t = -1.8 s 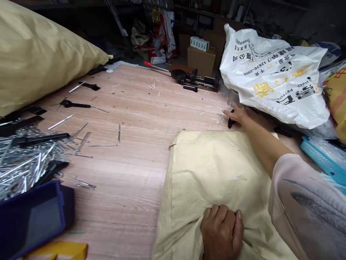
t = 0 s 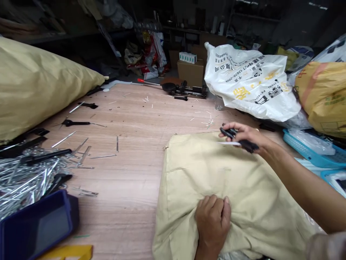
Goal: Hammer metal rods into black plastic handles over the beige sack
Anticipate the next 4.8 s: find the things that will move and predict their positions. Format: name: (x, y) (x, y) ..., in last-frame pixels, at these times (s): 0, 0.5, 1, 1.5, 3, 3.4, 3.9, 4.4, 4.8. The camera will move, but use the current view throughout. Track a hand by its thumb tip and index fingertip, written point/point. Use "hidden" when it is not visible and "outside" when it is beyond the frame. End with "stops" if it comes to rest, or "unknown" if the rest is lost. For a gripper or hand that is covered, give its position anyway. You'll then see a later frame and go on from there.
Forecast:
bunch of black plastic handles: (238, 139) outside outside outside outside stops
white paper slip: (229, 144) outside outside hidden outside stops
left hand: (223, 199)/(223, 214) (227, 197)/(223, 212) (228, 199)/(223, 220) (226, 191)/(223, 208) outside outside outside outside outside
right hand: (233, 142)/(224, 130) outside outside outside outside outside outside outside outside

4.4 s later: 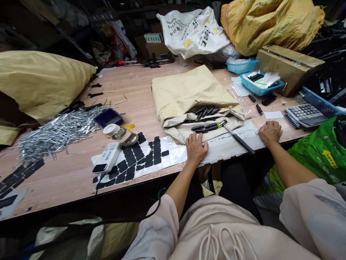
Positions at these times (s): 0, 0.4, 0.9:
right hand: (263, 127)/(264, 124) (262, 127)/(264, 124) (229, 120)/(225, 114)

